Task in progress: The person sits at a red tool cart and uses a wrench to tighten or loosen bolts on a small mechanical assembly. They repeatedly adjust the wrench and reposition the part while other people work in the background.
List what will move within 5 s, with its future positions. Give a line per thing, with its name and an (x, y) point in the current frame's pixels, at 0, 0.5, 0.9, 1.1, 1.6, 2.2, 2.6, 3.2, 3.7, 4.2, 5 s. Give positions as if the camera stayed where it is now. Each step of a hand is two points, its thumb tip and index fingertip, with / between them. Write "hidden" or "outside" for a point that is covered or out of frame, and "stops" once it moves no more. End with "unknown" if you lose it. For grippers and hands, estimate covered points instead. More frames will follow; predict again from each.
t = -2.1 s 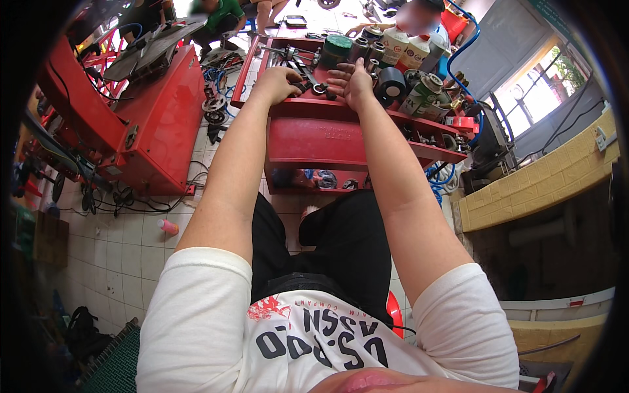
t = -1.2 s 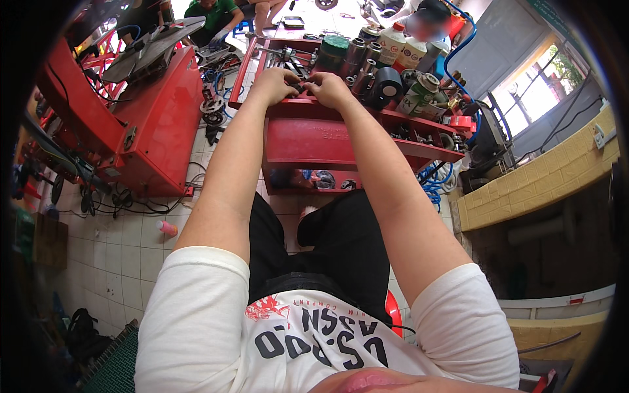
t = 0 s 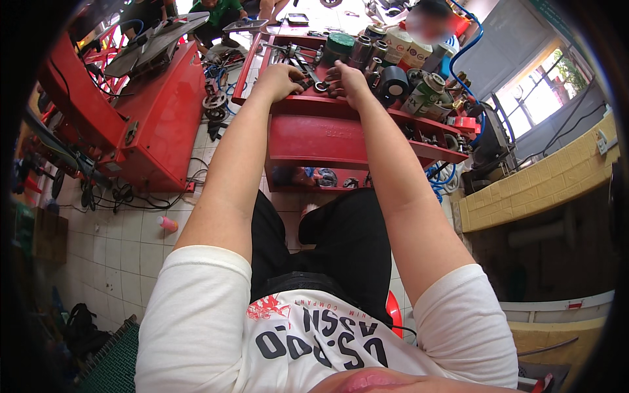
left hand: (301, 91)/(302, 79) (301, 91)/(302, 80) (301, 91)/(303, 80) (301, 91)/(303, 80) (300, 91)/(302, 81) (301, 90)/(302, 81) (302, 90)/(304, 81) (301, 85)/(301, 78) (303, 91)/(307, 83) (303, 90)/(307, 84) (298, 75)/(295, 68)
right hand: (336, 64)/(325, 73) (316, 86)/(314, 78) (311, 84)/(311, 79) (311, 83)/(311, 80) (308, 84)/(310, 79) (308, 83)/(312, 79) (310, 84)/(312, 79) (311, 88)/(314, 83) (314, 86)/(317, 82) (313, 87)/(315, 84) (312, 82)/(318, 84)

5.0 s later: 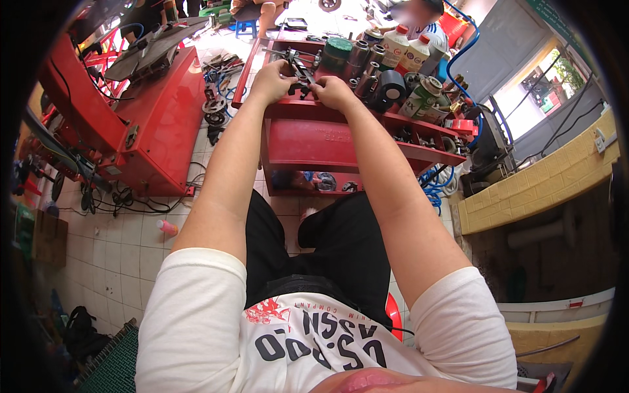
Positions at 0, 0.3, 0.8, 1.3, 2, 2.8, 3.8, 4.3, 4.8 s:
left hand: (295, 79)/(293, 73) (294, 78)/(290, 72) (297, 81)/(295, 77) (294, 80)/(292, 77) (296, 80)/(292, 75) (296, 80)/(293, 76) (301, 83)/(304, 81) (306, 86)/(307, 81) (305, 98)/(294, 88)
right hand: (310, 86)/(315, 88) (307, 82)/(312, 88) (315, 84)/(318, 85) (310, 84)/(317, 87) (310, 83)/(317, 88) (311, 84)/(317, 88) (304, 76)/(309, 93) (312, 77)/(310, 84) (332, 73)/(329, 83)

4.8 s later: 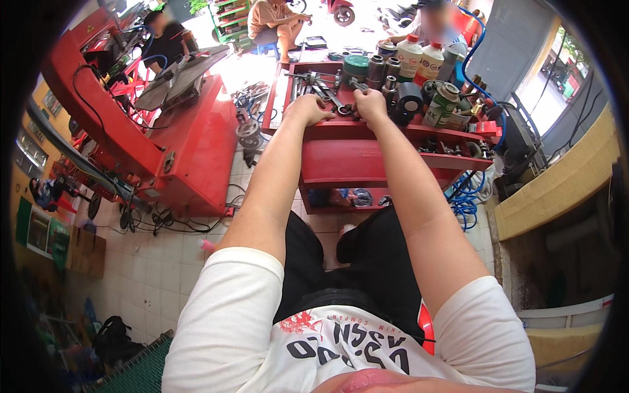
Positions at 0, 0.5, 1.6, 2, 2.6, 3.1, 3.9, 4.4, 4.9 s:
small black metal bracket: (325, 106) (319, 94) (324, 96) (324, 96) (321, 93) (324, 94) (331, 101) stops
gray metal caliper assembly: (359, 87) (348, 92) (342, 95) (342, 94) (345, 93) (350, 84) (357, 84) stops
left hand: (333, 118)/(322, 109) (323, 104)/(315, 102) (318, 97)/(317, 93) (317, 99)/(317, 94) (318, 96)/(315, 91) (321, 99)/(324, 95) (328, 103)/(332, 98) (334, 105)/(334, 103) (335, 107)/(332, 105)
right hand: (355, 91)/(353, 101) (346, 98)/(354, 102) (341, 102)/(347, 103) (341, 102)/(347, 104) (343, 99)/(350, 101) (347, 93)/(352, 98) (341, 100)/(352, 98) stops

